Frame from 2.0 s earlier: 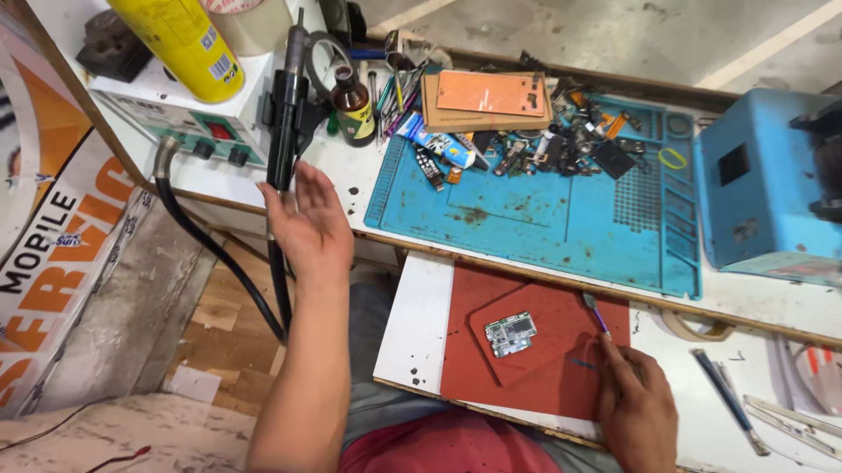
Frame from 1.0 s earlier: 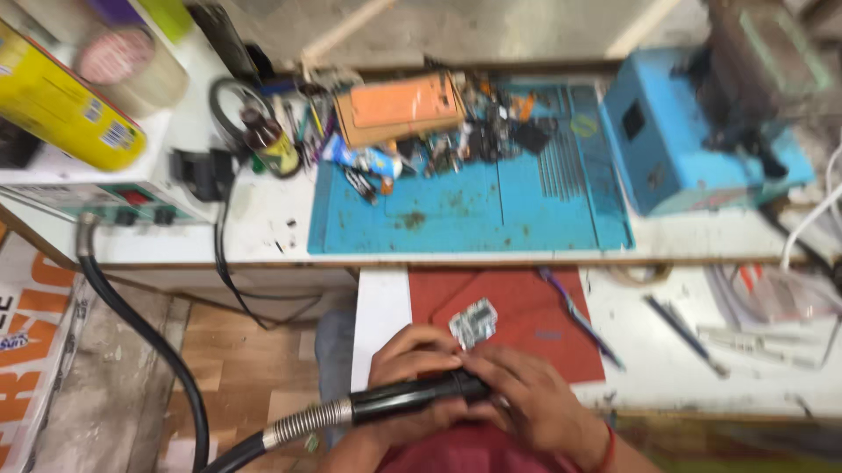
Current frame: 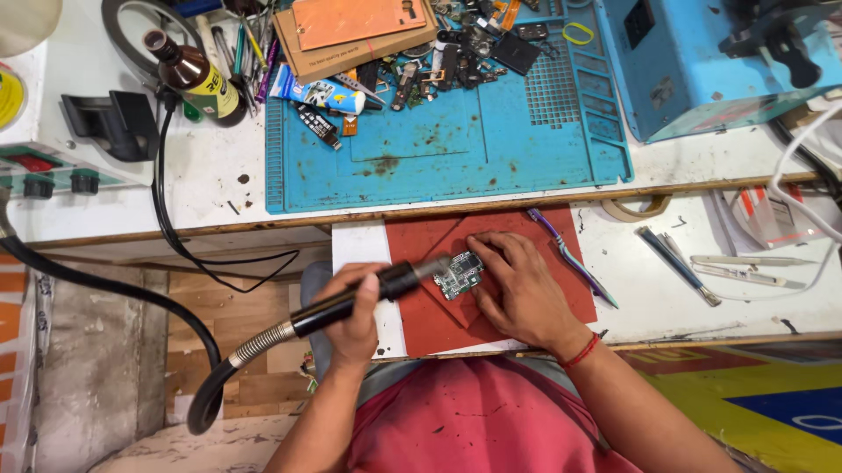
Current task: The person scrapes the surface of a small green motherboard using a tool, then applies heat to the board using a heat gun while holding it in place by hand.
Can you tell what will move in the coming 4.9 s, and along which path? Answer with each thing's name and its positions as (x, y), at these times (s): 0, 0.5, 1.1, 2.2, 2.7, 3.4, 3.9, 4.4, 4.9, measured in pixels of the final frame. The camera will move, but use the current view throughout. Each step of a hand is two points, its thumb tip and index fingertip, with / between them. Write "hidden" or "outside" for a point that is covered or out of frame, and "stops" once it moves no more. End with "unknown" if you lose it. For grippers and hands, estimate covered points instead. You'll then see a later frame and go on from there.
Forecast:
black hot air gun handpiece: (362, 298) (362, 311) (361, 302) (365, 298) (348, 286) (350, 287) (356, 292) (364, 300) (353, 296)
left hand: (370, 279)/(381, 270) (378, 288)/(384, 281) (372, 286)/(380, 278) (381, 292)/(381, 279) (364, 276)/(368, 264) (368, 276)/(370, 265) (379, 283)/(378, 274) (389, 296)/(387, 280) (376, 282)/(378, 272)
right hand: (478, 291)/(472, 239) (476, 294)/(475, 249) (485, 279)/(475, 242) (482, 268)/(469, 237) stops

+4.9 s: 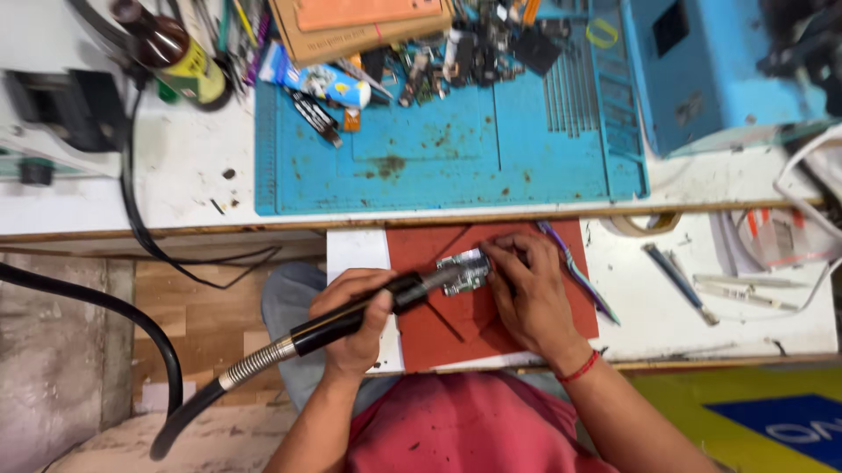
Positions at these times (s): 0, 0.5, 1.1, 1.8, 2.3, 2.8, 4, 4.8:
black hot air gun handpiece: (366, 311) (364, 308) (371, 330) (368, 313) (373, 308) (378, 311) (374, 307) (379, 320)
left hand: (388, 293)/(387, 280) (387, 288)/(383, 277) (393, 315)/(393, 300) (388, 296)/(385, 282) (393, 291)/(390, 279) (400, 299)/(396, 281) (396, 290)/(391, 274) (401, 308)/(398, 291)
right hand: (493, 275)/(487, 246) (492, 273)/(483, 244) (490, 287)/(486, 253) (482, 290)/(486, 242) (482, 287)/(484, 237) (483, 285)/(484, 235) (483, 287)/(486, 240) (478, 291)/(482, 245)

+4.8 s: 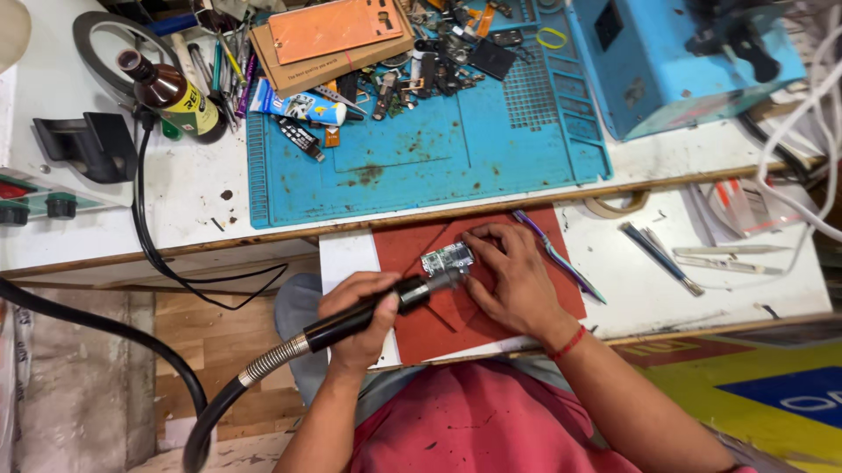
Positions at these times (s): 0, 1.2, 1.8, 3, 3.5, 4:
right hand: (468, 281)/(467, 237) (473, 275)/(472, 233) (476, 256)/(465, 235) stops

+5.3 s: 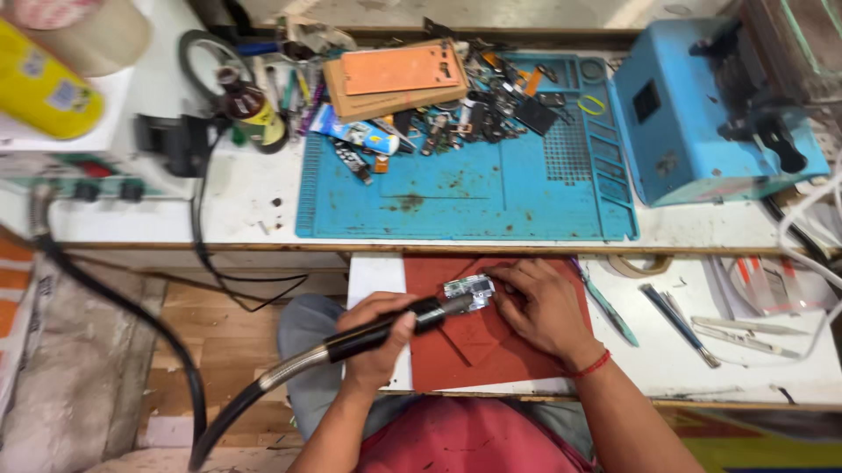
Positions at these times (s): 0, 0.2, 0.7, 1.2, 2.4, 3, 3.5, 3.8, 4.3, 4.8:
black hot air gun handpiece: (392, 327) (389, 320) (390, 328) (391, 332) (374, 321) (392, 333) (390, 332) (382, 322) (372, 323) (381, 331)
left hand: (413, 317)/(409, 301) (407, 308)/(407, 296) (411, 315)/(410, 302) (410, 323)/(407, 307) (394, 304)/(391, 291) (413, 326)/(411, 309) (411, 322)/(408, 307) (403, 307)/(398, 295) (393, 306)/(391, 296) (403, 317)/(402, 306)
right hand: (498, 290)/(488, 267) (498, 293)/(490, 271) (497, 298)/(488, 272) (497, 299)/(489, 277) (494, 298)/(487, 274) (495, 299)/(488, 274) (497, 299)/(488, 274) (495, 299)/(486, 273) (495, 300)/(487, 277) (486, 317)/(483, 280)

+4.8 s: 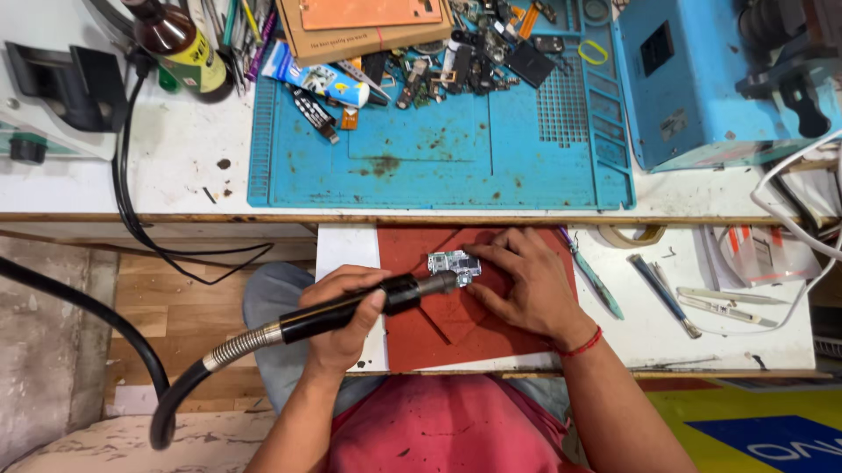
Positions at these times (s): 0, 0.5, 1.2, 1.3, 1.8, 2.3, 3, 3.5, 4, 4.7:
left hand: (382, 293)/(381, 279) (386, 299)/(386, 287) (384, 308)/(381, 294) (364, 286)/(364, 275) (365, 279)/(363, 267) (374, 293)/(372, 280) (380, 298)/(377, 285) (382, 301)/(380, 286) (388, 306)/(385, 289) (376, 300)/(375, 286)
right hand: (473, 289)/(470, 249) (478, 290)/(469, 253) (488, 288)/(469, 252) (487, 286)/(469, 253) (485, 276)/(477, 245) stops

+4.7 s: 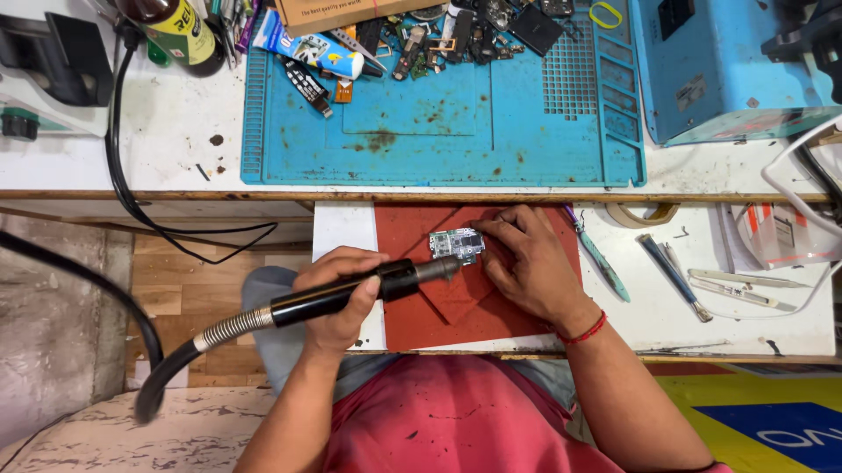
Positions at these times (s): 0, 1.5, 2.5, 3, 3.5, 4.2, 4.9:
left hand: (376, 278)/(376, 264) (371, 255)/(367, 243) (372, 261)/(369, 250) (379, 272)/(377, 255) (375, 273)/(379, 260) (364, 269)/(369, 256) (358, 273)/(363, 259)
right hand: (488, 257)/(477, 225) (485, 249)/(474, 222) (486, 250)/(477, 222) (486, 251)/(478, 223) (536, 338)/(531, 298) stops

